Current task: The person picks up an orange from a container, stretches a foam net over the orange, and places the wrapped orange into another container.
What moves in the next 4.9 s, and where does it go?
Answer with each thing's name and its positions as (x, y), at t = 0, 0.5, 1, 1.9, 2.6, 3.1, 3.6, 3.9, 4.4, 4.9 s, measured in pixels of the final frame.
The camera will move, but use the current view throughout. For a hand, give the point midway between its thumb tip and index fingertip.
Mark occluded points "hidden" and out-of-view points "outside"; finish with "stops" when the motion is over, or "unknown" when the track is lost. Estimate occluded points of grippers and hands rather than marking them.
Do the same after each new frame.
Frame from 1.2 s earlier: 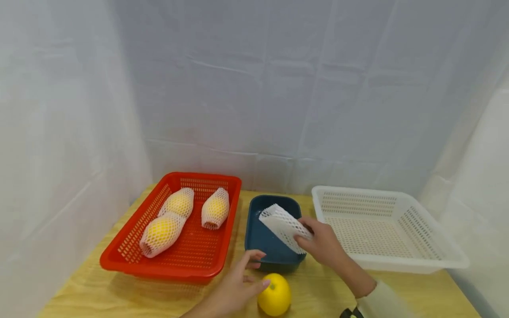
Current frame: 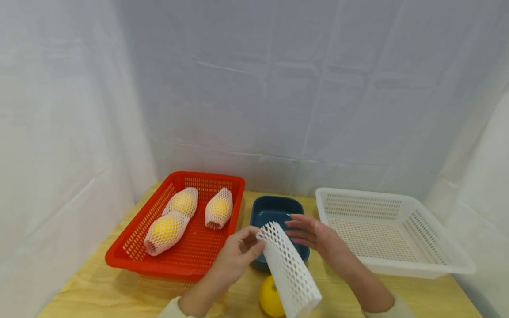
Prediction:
yellow orange: (275, 297) (275, 297) (275, 297) (277, 295) (276, 294) (277, 293) (280, 255) (278, 251) stops
white foam net sleeve: (289, 269) (274, 281) (283, 268) (276, 291) (276, 290) (277, 288) (281, 247) (279, 244) (277, 245) (278, 249)
left hand: (261, 237) (267, 253) (259, 255) (256, 286) (257, 278) (259, 276) (261, 238) (259, 232) (256, 233) (255, 229)
right hand: (292, 218) (280, 253) unknown

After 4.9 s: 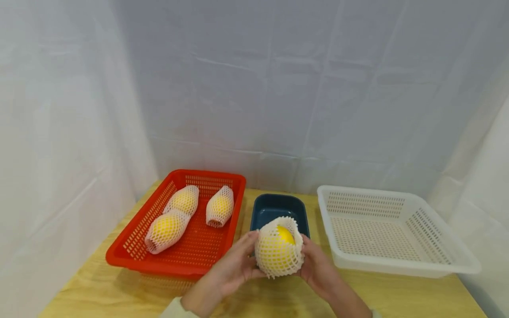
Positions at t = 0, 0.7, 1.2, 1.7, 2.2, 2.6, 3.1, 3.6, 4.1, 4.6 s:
yellow orange: (278, 248) (283, 249) (284, 245) (283, 246) (282, 246) (277, 249) (273, 252) (276, 262) (283, 262) (289, 264)
white foam net sleeve: (279, 248) (281, 250) (280, 248) (283, 250) (284, 251) (277, 252) (274, 256) (276, 266) (283, 265) (290, 266)
left hand: (256, 228) (258, 236) (259, 234) (259, 233) (258, 227) (263, 236) (258, 239) (263, 246) (265, 251) (270, 255)
right hand: (284, 235) (287, 235) (288, 232) (288, 239) (288, 241) (281, 237) (283, 239) (276, 250) (284, 249) (290, 251)

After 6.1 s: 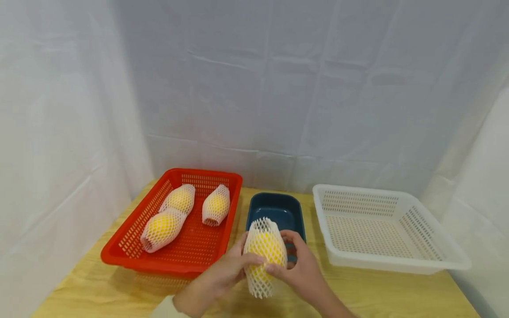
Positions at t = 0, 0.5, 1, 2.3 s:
yellow orange: (265, 254) (215, 204) (207, 201) (200, 234)
white foam net sleeve: (264, 256) (216, 205) (211, 203) (202, 234)
left hand: (255, 239) (211, 195) (205, 199) (204, 232)
right hand: (264, 243) (235, 229) (208, 240) (207, 242)

